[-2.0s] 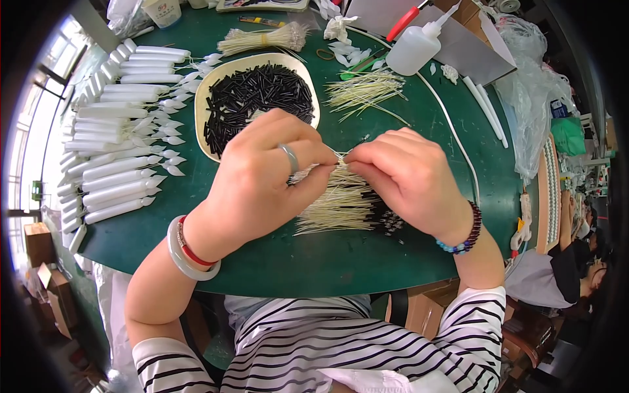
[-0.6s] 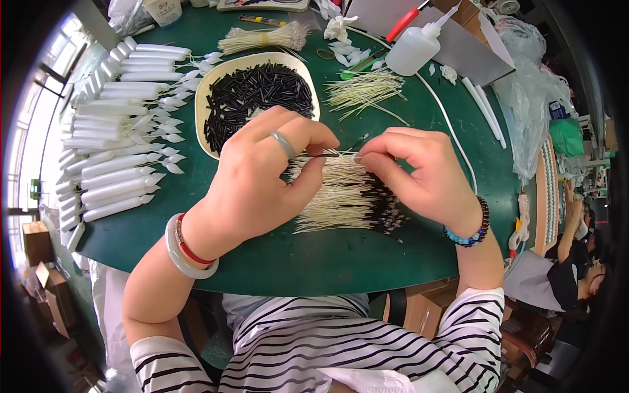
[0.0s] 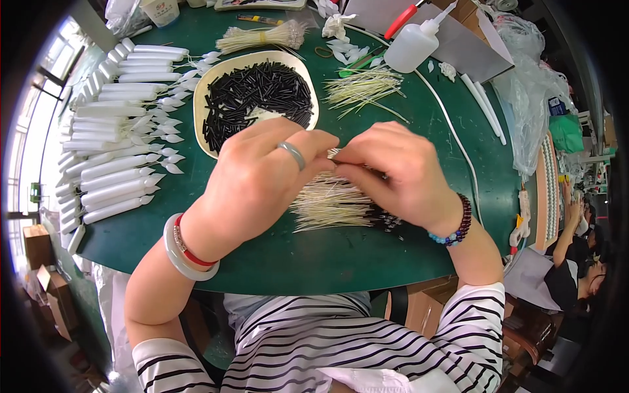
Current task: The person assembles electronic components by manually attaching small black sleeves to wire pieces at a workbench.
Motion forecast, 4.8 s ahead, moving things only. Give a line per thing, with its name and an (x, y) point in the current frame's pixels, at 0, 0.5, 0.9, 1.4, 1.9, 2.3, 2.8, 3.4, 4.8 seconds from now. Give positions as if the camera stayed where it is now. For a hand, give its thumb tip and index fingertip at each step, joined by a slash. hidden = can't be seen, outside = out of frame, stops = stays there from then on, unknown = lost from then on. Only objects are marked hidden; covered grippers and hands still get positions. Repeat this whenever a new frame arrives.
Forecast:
thin cream wire: (334, 163) (337, 149) hidden hidden hidden hidden hidden hidden hidden
thin cream wire: hidden hidden hidden (368, 102) (352, 140) (351, 144) (346, 150) (341, 155) (337, 149)
small black sleeve: hidden hidden hidden hidden (321, 138) (328, 145) (329, 149) (325, 154) hidden
left hand: (318, 157)/(324, 140) (306, 152)/(308, 149) (326, 171)/(325, 169) (265, 130)/(259, 125) (301, 146)/(313, 132) (310, 154)/(325, 143) (308, 155)/(326, 145) (314, 161)/(322, 146) (311, 152)/(313, 145)
right hand: (342, 170)/(350, 154) (356, 155)/(361, 147) (377, 124)/(386, 109) (390, 108)/(383, 94) (364, 150)/(360, 135) (361, 152)/(355, 145) (364, 156)/(354, 144) (345, 167)/(348, 158) (361, 153)/(362, 148)

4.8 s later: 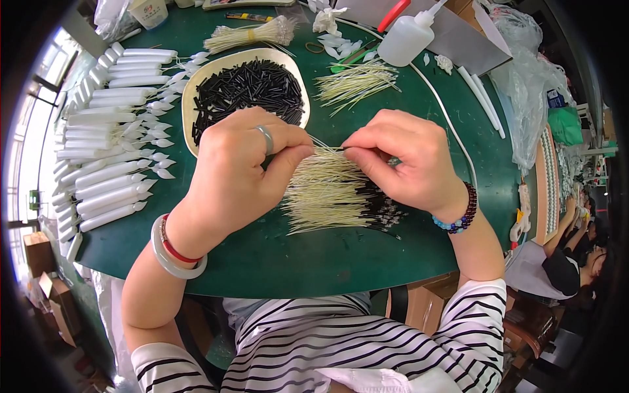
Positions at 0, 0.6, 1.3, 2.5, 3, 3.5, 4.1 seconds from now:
thin cream wire: hidden hidden (356, 105) (343, 139) (341, 148) (331, 150) (337, 145)
left hand: (303, 152)/(305, 145) (280, 139)/(278, 127) (264, 125)/(269, 111) (304, 148)/(320, 139) (309, 152)/(323, 143) (303, 155)/(319, 138) (303, 154)/(308, 141)
right hand: (355, 152)/(356, 146) (375, 97)/(382, 90) (375, 112)/(376, 109) (360, 141)/(352, 136) (357, 147)/(354, 144) (340, 161)/(345, 147) (366, 152)/(370, 147)

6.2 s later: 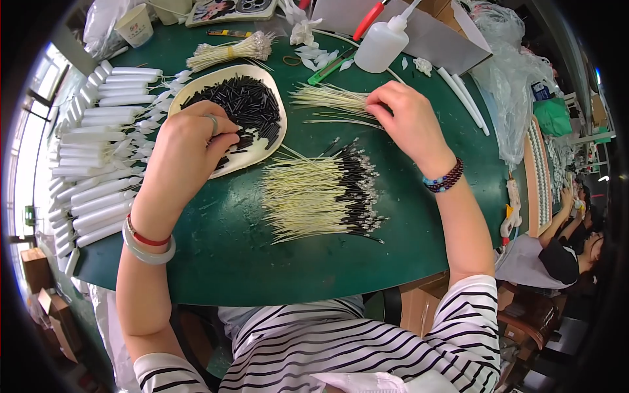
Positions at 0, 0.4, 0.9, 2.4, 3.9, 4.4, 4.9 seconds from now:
thin cream wire: hidden hidden hidden (320, 154) (310, 173) (316, 165) hidden
left hand: (231, 143)/(231, 127) (229, 126)/(232, 113) (239, 127)/(242, 115) (280, 166)/(296, 155) (289, 173)/(294, 159) (282, 172)/(289, 167) (266, 160)/(268, 144)
right hand: (372, 108)/(372, 102) (382, 100)/(383, 99) (381, 106)/(378, 97) (337, 155)/(327, 149) (327, 177)/(327, 164) (335, 177)/(338, 169) (367, 119)/(369, 115)

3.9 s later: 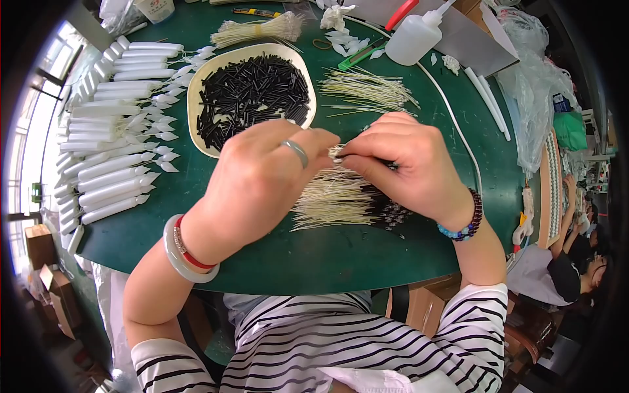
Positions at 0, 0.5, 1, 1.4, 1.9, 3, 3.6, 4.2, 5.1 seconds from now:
thin cream wire: hidden hidden hidden (375, 128) (395, 124) (356, 105) (351, 125) (347, 139) (344, 145)
left hand: (315, 157)/(322, 143) (308, 156)/(316, 151) (290, 143)/(294, 126) (266, 124)/(265, 117) (273, 121)/(269, 118) (310, 133)/(315, 121) (303, 150)/(310, 139) (310, 139)/(320, 137) (316, 143)/(334, 132)
right hand: (354, 165)/(355, 152) (362, 166)/(366, 158) (394, 111)/(396, 106) (394, 108)/(389, 99) (402, 92)/(394, 84) (392, 109)/(394, 96) (368, 131)/(373, 111) (364, 142)/(358, 132) (360, 155)/(354, 135)

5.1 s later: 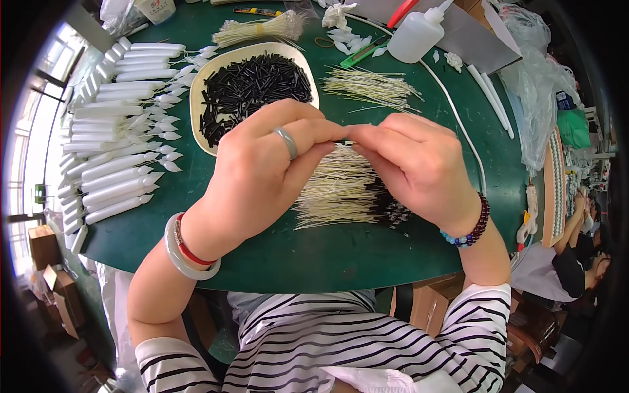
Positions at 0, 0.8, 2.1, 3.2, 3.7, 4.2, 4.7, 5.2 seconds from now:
thin cream wire: hidden hidden (365, 90) (355, 129) (352, 134) (349, 136) (346, 141) (350, 144)
small black sleeve: hidden hidden hidden (334, 133) (335, 133) (327, 137) (369, 141) hidden
left hand: (318, 141)/(336, 129) (314, 144)/(329, 131) (263, 115)/(262, 105) (311, 141)/(331, 134) (312, 142)/(330, 130) (310, 141)/(335, 120) (307, 141)/(317, 124) (318, 148)/(323, 146)
right hand: (362, 152)/(356, 133) (372, 150)/(380, 145) (382, 98)/(380, 91) (372, 135)/(360, 124) (370, 142)/(359, 130) (357, 152)/(362, 128) (375, 145)/(382, 140) (367, 157)/(381, 135)

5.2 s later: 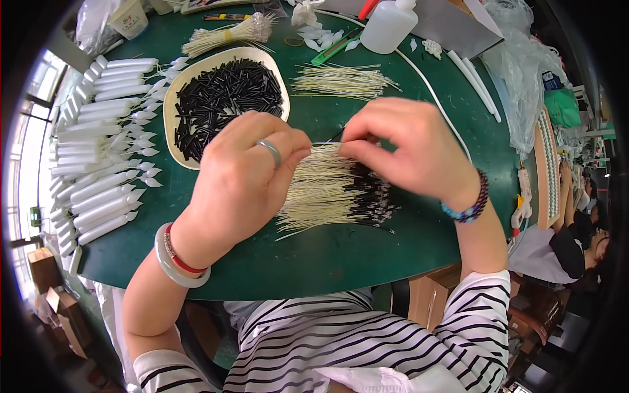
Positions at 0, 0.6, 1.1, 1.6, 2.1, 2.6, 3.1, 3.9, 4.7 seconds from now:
thin cream wire: hidden hidden (329, 111) (323, 108) (327, 115) (321, 133) (324, 142) (322, 151) (330, 143)
small black sleeve: hidden hidden hidden hidden hidden hidden (311, 145) (315, 152) (350, 143)
pile of black-sleeved wires: (332, 187) (348, 194) (331, 202) stops
left hand: (296, 152)/(300, 149) (331, 232)/(356, 172) (277, 147)/(276, 121) (235, 116)/(230, 111) (282, 135)/(285, 123) (294, 162)/(300, 151) (291, 156)/(302, 145) (295, 160)/(307, 143) (294, 154)/(297, 137)
right hand: (346, 156)/(360, 132) (360, 92)/(362, 84) (354, 115)/(362, 109) (343, 118)/(353, 107) (348, 115)/(359, 106) (342, 141)/(339, 131) (342, 143)/(331, 138) (331, 161)/(328, 145) (354, 152)/(359, 144)

